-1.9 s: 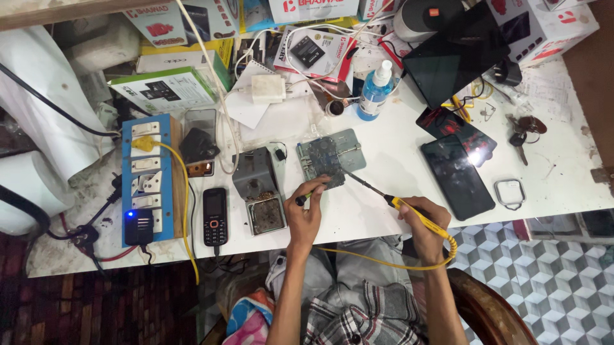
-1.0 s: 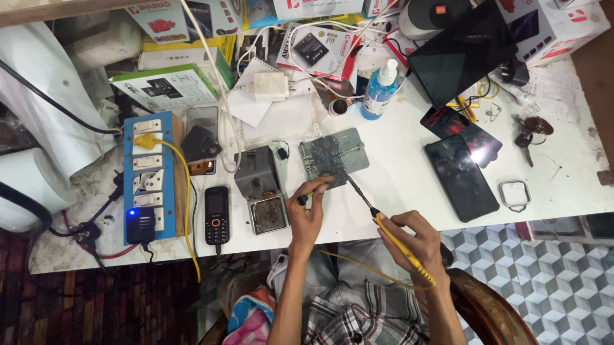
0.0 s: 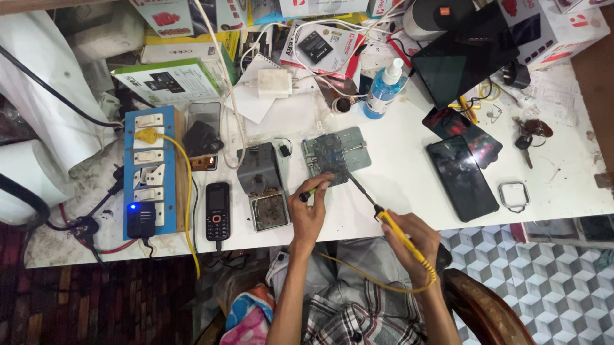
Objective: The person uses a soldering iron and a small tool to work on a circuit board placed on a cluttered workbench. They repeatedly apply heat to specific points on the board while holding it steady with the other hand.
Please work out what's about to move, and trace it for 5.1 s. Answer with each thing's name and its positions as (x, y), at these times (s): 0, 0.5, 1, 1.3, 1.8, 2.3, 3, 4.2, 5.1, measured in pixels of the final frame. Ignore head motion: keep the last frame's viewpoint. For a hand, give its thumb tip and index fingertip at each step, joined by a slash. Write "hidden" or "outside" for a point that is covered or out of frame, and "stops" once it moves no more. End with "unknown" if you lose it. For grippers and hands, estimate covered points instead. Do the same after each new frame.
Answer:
yellow soldering iron: (385, 217) (393, 200) (393, 199) (396, 200) (393, 202) (392, 201) stops
right hand: (385, 224)/(388, 212) (406, 203)/(400, 212) (404, 202)/(398, 204) (405, 204)/(399, 204) (404, 206)/(397, 203) (400, 205)/(395, 202) stops

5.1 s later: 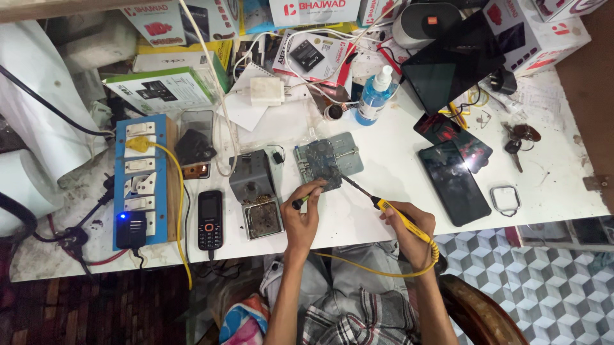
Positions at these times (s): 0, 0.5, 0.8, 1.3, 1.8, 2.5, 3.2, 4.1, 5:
left hand: (318, 189)/(321, 184) (318, 188)/(321, 184) (318, 189)/(321, 183) (319, 188)/(321, 182) (319, 189)/(322, 182) (318, 189)/(321, 182) (310, 189)/(313, 185) (307, 187)/(307, 181) (308, 185)/(306, 178)

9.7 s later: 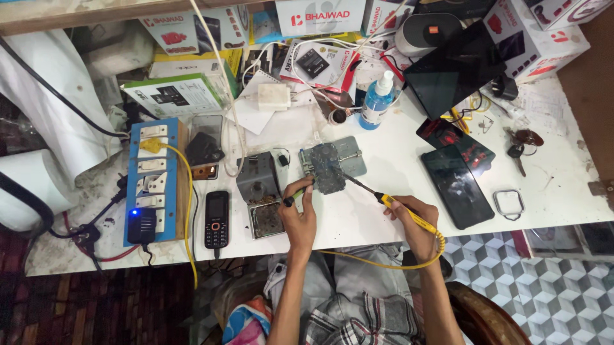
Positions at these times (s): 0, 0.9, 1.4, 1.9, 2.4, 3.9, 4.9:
small green tool with black cap: (297, 195) (299, 195) (278, 240) (265, 240) (264, 233) (324, 207) (341, 231)
left hand: (309, 187)/(309, 182) (309, 187)/(309, 181) (289, 223)/(288, 217) (272, 228)/(268, 222) (277, 221)/(275, 214) (321, 205)/(327, 188) (334, 229)/(342, 212)

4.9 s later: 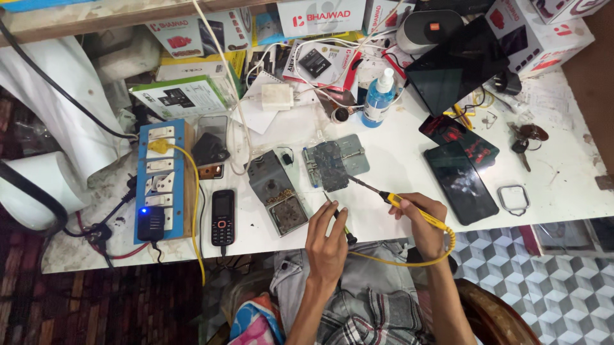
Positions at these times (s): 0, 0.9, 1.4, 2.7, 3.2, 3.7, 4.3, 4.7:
yellow soldering iron: (393, 199) (358, 190) (359, 191) (392, 197) (392, 197) (392, 198) (389, 198) (387, 202)
small green tool with black cap: (343, 228) (353, 221) (353, 223) (332, 203) (321, 205) (315, 207) (307, 211) (314, 213)
left hand: (337, 227)/(344, 209) (341, 224)/(349, 204) (344, 221)/(351, 206) (335, 197)/(335, 185) (330, 197)/(328, 188) (325, 200)/(324, 191) (317, 206)/(315, 197) (321, 206)/(321, 198)
right hand: (403, 202)/(393, 199) (363, 189)/(359, 188) (366, 188)/(361, 188) (403, 198)/(395, 198) (402, 198)/(394, 199) (401, 197)/(394, 199) (394, 204)/(392, 199) (390, 211)/(388, 196)

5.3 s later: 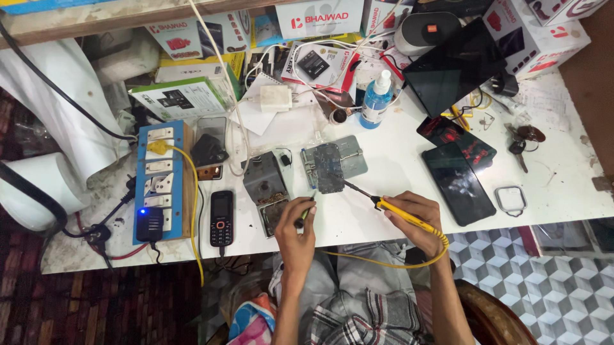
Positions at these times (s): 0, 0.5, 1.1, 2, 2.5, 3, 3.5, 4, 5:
yellow soldering iron: (383, 203) (387, 199) (385, 200) (387, 199) (387, 199) (386, 197) (381, 200) (381, 174) (361, 147)
small green tool with black cap: (304, 215) (311, 199) stops
left hand: (313, 208)/(311, 202) (322, 191)/(320, 186) stops
right hand: (386, 214)/(385, 198) (390, 207)/(390, 194) (389, 206)/(389, 193) (392, 203)/(389, 197) (392, 202)/(388, 197) (393, 201)/(388, 198) (386, 206)/(386, 199) (385, 179)/(386, 172) (361, 148)/(365, 144)

